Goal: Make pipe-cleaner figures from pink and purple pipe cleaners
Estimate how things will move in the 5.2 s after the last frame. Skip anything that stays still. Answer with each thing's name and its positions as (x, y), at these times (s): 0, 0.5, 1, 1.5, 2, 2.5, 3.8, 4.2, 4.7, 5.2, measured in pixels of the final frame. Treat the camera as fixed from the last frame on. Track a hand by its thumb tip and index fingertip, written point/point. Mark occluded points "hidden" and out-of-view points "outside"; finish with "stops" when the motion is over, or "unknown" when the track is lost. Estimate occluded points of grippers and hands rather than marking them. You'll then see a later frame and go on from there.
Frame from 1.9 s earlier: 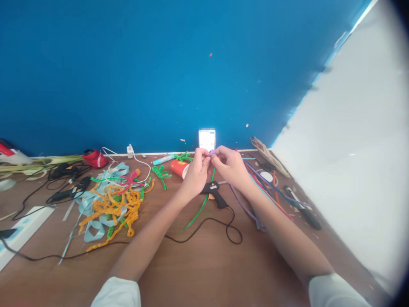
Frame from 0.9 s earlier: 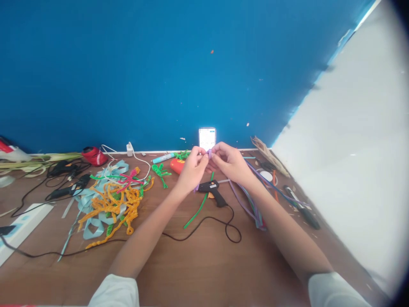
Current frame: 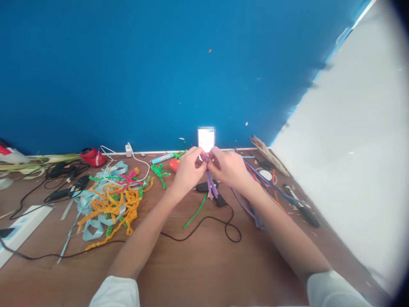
purple pipe-cleaner figure: (210, 175) (210, 168) (214, 170) (208, 171) (207, 175) (216, 166) (213, 173) (215, 169) (217, 168) (211, 171)
left hand: (204, 162)/(205, 162) (211, 156)/(206, 156) (215, 160)/(211, 158) (205, 162)/(206, 162) (204, 157)/(204, 154) (203, 151)/(205, 148) (212, 156)/(208, 157) (214, 156)/(207, 160) (214, 155)/(212, 159) (208, 153)/(206, 160)
right hand: (210, 160)/(210, 160) (212, 154)/(208, 159) (212, 161)/(212, 163) (211, 161)/(213, 163) (207, 160)/(207, 163) (212, 153)/(214, 159) (211, 153)/(214, 159) (211, 157)/(213, 161) (211, 152)/(213, 157) (208, 151)/(211, 157)

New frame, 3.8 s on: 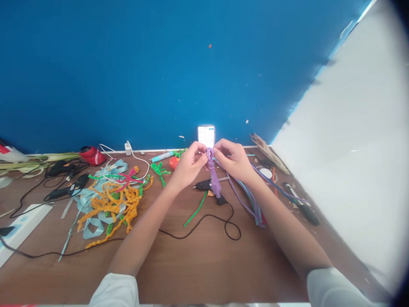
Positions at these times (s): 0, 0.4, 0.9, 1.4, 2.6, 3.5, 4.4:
purple pipe-cleaner figure: (213, 171) (216, 167) (217, 166) (211, 169) (213, 167) (214, 172) (204, 166)
right hand: (212, 151)/(214, 157) (211, 155)/(213, 158) (212, 150)/(213, 155) (209, 148)/(212, 154) (213, 147)/(215, 148) (213, 152)/(214, 159) (210, 152)/(209, 157)

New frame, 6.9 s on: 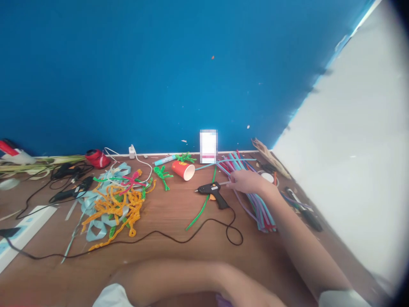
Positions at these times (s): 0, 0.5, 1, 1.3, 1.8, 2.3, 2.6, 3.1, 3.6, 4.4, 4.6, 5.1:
purple pipe-cleaner figure: (246, 231) (205, 166) (200, 161) (208, 155) (208, 144) (204, 143) (207, 144) stops
black hot glue gun: (213, 191) (214, 188) (250, 131) (257, 128) (259, 136) (252, 141) (241, 146) stops
right hand: (228, 185)/(234, 186) (216, 200)/(218, 195) (245, 148)/(250, 152) (258, 142)/(256, 149) (246, 154)/(241, 152) (245, 152)/(243, 166) (236, 157)/(235, 178) (235, 158)/(240, 180) (235, 158)/(243, 179) (233, 159)/(243, 180) (233, 158)/(241, 178) (232, 159)/(240, 178)

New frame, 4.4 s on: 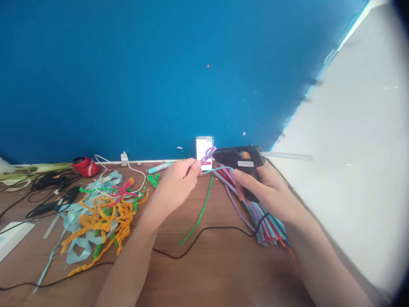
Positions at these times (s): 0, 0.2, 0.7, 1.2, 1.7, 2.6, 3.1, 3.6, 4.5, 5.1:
purple pipe-cleaner figure: (206, 157) (207, 157) (205, 155) (206, 156) (194, 149) (191, 146) (194, 148) (196, 147) (206, 154) (206, 155)
black hot glue gun: (241, 160) (241, 160) (241, 160) (241, 158) (238, 159) (204, 198) (205, 200) (206, 204) stops
left hand: (200, 163)/(197, 180) (199, 162)/(197, 179) (199, 161)/(196, 178) (200, 161)/(199, 179) (191, 155)/(192, 169) (187, 153)/(188, 167) (190, 154)/(190, 169) (191, 155)/(192, 167) (199, 161)/(200, 173) (200, 161)/(200, 174)
right hand: (231, 170)/(243, 194) (231, 170)/(241, 191) (230, 170)/(239, 191) (231, 167)/(234, 186) (228, 168)/(230, 159) (208, 203)/(212, 206) (207, 202)/(215, 217) (223, 193)/(226, 197) (234, 179)/(235, 178) (235, 169)/(235, 171)

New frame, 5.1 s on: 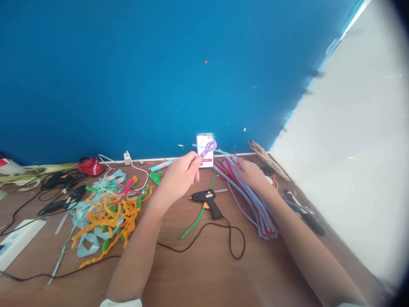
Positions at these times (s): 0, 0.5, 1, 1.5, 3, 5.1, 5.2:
purple pipe-cleaner figure: (206, 151) (203, 149) (205, 155) (205, 156) (212, 159) (225, 173) (227, 179)
purple pipe cleaner: hidden (260, 184) (246, 150) (231, 162) (224, 166) (238, 175) (239, 178)
left hand: (201, 157)/(201, 170) (201, 159)/(201, 167) (202, 165)/(205, 165) (200, 161)/(202, 170) (213, 155)/(208, 174) (224, 169)/(212, 184) (226, 174)/(212, 187)
right hand: (236, 165)/(236, 167) (245, 155)/(242, 159) (243, 149)/(241, 157) (234, 163)/(228, 168) (225, 163)/(224, 171) (231, 175)/(233, 181) (232, 175)/(234, 180)

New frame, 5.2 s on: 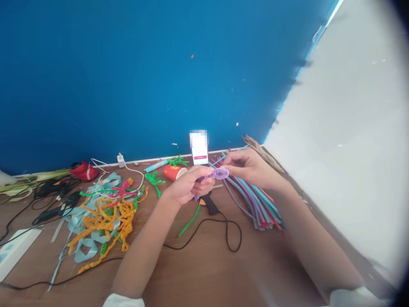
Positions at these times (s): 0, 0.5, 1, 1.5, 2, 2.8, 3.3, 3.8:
purple pipe-cleaner figure: (215, 174) (217, 175) (214, 166) (210, 158) (209, 160) (217, 176) (213, 163) (207, 162)
purple pipe cleaner: (227, 172) (222, 172) (221, 162) (215, 160) (215, 161) (221, 170) (218, 162) (215, 164)
left hand: (214, 169)/(201, 183) (213, 176)/(202, 183) (211, 165)/(207, 179) (206, 155)/(204, 171) (207, 157)/(201, 174) (214, 175)/(212, 186) (209, 161)/(211, 172) (205, 160)/(206, 172)
right hand: (219, 169)/(223, 175) (219, 165)/(223, 175) (224, 159)/(225, 169) (212, 164)/(214, 175) (212, 167)/(215, 177) (221, 165)/(221, 172) (220, 168)/(218, 178) (215, 168)/(215, 176)

